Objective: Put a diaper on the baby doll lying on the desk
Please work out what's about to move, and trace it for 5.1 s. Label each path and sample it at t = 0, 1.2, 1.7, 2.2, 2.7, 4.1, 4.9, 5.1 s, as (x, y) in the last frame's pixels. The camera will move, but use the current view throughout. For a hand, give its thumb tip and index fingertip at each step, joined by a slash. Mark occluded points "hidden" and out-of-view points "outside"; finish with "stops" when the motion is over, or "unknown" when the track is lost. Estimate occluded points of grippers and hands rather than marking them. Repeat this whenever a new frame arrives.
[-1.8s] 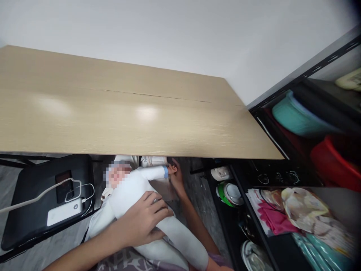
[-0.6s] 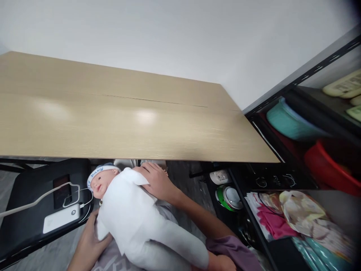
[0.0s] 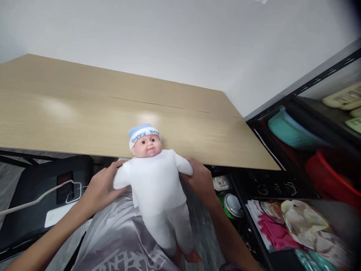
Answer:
baby doll in white outfit and blue cap: (159, 197) (152, 128) (152, 104) (151, 99) (152, 99) (152, 96) stops
white disposable diaper: (164, 192) (164, 192) hidden hidden hidden (159, 190) (151, 172) (151, 173)
left hand: (126, 182)/(125, 164) (132, 120)/(123, 116) (136, 98)/(127, 96) (135, 98)/(128, 91) (128, 99)/(125, 91) (160, 184)/(156, 183) (147, 174)/(140, 166) (145, 175)/(139, 167)
right hand: (180, 167)/(180, 162) (170, 124)/(174, 122) (167, 103)/(170, 102) (169, 104)/(172, 100) (171, 105)/(173, 98) (165, 179)/(163, 179) (157, 171)/(163, 160) (166, 168)/(171, 159)

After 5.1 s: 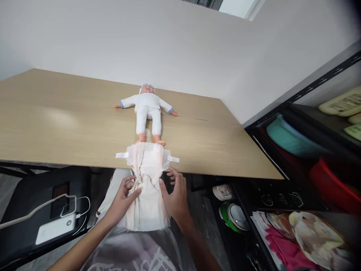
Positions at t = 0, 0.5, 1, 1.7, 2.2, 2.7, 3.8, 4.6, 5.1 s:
baby doll in white outfit and blue cap: (148, 106) (148, 106) (148, 106) (148, 99) (148, 96) (150, 97) (147, 108) stops
white disposable diaper: (147, 184) (143, 180) (144, 172) (150, 163) hidden hidden (146, 126) (147, 123) (149, 108)
left hand: (141, 187)/(136, 178) (132, 182)/(132, 170) (141, 137)/(160, 138) (162, 115)/(167, 107) (161, 106)/(165, 98) (159, 102)/(162, 95) (128, 134)/(139, 131) (140, 123)/(140, 125) (144, 96)/(142, 100)
right hand: (163, 180)/(168, 170) (137, 163)/(139, 149) (137, 165)/(139, 151) (143, 141)/(140, 132) unknown

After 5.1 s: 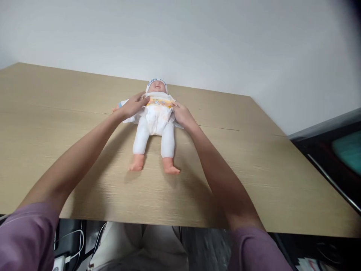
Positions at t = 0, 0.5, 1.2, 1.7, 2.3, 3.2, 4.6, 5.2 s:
baby doll in white outfit and blue cap: (157, 109) (157, 122) (154, 134) stops
white disposable diaper: (157, 116) (157, 129) (153, 147) (155, 145) (155, 144) stops
left hand: (152, 98)/(147, 103) (153, 111)/(144, 118) (176, 136)/(173, 131) (176, 149)/(175, 132) (173, 147)/(177, 117) (128, 138)/(124, 136) (145, 121)/(141, 122) (149, 174)/(144, 177)

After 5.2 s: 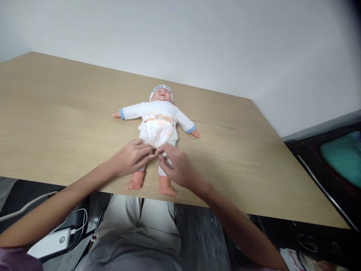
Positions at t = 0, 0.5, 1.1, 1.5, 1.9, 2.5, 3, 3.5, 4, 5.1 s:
left hand: (154, 156)/(148, 160) (156, 144)/(145, 142) (154, 141)/(149, 140) (155, 140)/(146, 141) (152, 139)/(141, 129) (154, 136)/(152, 136) (156, 135)/(154, 134) (156, 130)/(154, 135) (153, 128)/(154, 132) (150, 126)/(152, 133)
right hand: (161, 157)/(158, 159) (159, 147)/(163, 151) (159, 146)/(160, 145) (160, 143)/(167, 138) (166, 140)/(172, 140) (161, 141)/(166, 147) (163, 138)/(166, 143) (164, 136)/(163, 139) (166, 135)/(166, 140) (168, 134)/(170, 142)

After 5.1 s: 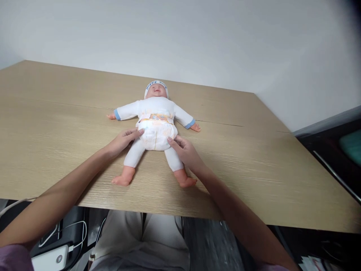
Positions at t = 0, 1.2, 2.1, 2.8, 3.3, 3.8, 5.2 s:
baby doll in white outfit and blue cap: (156, 120) (156, 120) (157, 122) outside outside outside outside
white disposable diaper: (156, 132) (155, 132) (157, 132) outside outside outside outside
left hand: (145, 130)/(148, 137) (130, 117)/(128, 126) (141, 114)/(130, 109) outside outside outside outside/(184, 267)
right hand: (166, 137)/(169, 146) (181, 133)/(183, 134) (176, 117)/(178, 115) (208, 244)/(192, 215) (161, 245)/(154, 222) (169, 258)/(166, 255) outside

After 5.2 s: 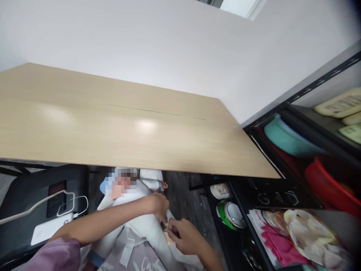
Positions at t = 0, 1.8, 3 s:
baby doll in white outfit and blue cap: (138, 218) (129, 219) (130, 219)
white disposable diaper: (169, 235) (157, 189) hidden
left hand: (167, 225)/(166, 212) (147, 231)/(152, 215) (148, 232)/(157, 217)
right hand: (168, 230)/(169, 236) (157, 200)/(161, 187) unknown

